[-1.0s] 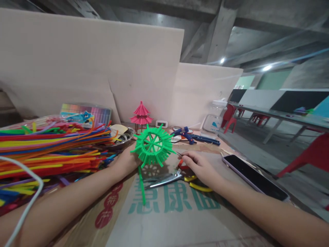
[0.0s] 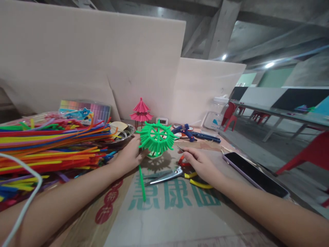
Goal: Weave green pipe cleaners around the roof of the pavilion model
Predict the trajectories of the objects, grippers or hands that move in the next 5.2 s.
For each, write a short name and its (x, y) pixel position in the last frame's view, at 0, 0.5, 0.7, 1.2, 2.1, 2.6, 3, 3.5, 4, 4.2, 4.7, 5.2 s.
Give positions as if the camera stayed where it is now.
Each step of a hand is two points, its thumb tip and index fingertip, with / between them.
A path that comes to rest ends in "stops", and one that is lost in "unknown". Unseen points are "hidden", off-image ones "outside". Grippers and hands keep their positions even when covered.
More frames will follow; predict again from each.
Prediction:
thin dark stick: (181, 149) (179, 154) stops
right hand: (183, 152)/(178, 155) (181, 156)/(178, 164) (181, 156)/(179, 164) (180, 157)/(180, 166) (179, 156)/(179, 160) (178, 156)/(180, 161) (178, 157)/(181, 162) (178, 156)/(181, 161) (178, 157)/(181, 163) (178, 156)/(181, 161) (179, 156)/(178, 161) (178, 157)/(179, 163)

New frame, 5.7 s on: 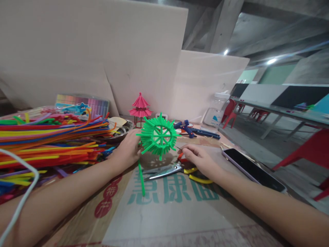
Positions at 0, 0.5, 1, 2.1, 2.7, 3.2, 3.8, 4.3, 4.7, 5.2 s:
right hand: (180, 150)/(179, 155) (181, 150)/(183, 152) (183, 148)/(175, 148) (179, 154)/(174, 158) (178, 153)/(175, 159) (180, 151)/(176, 156) (179, 151)/(180, 156) stops

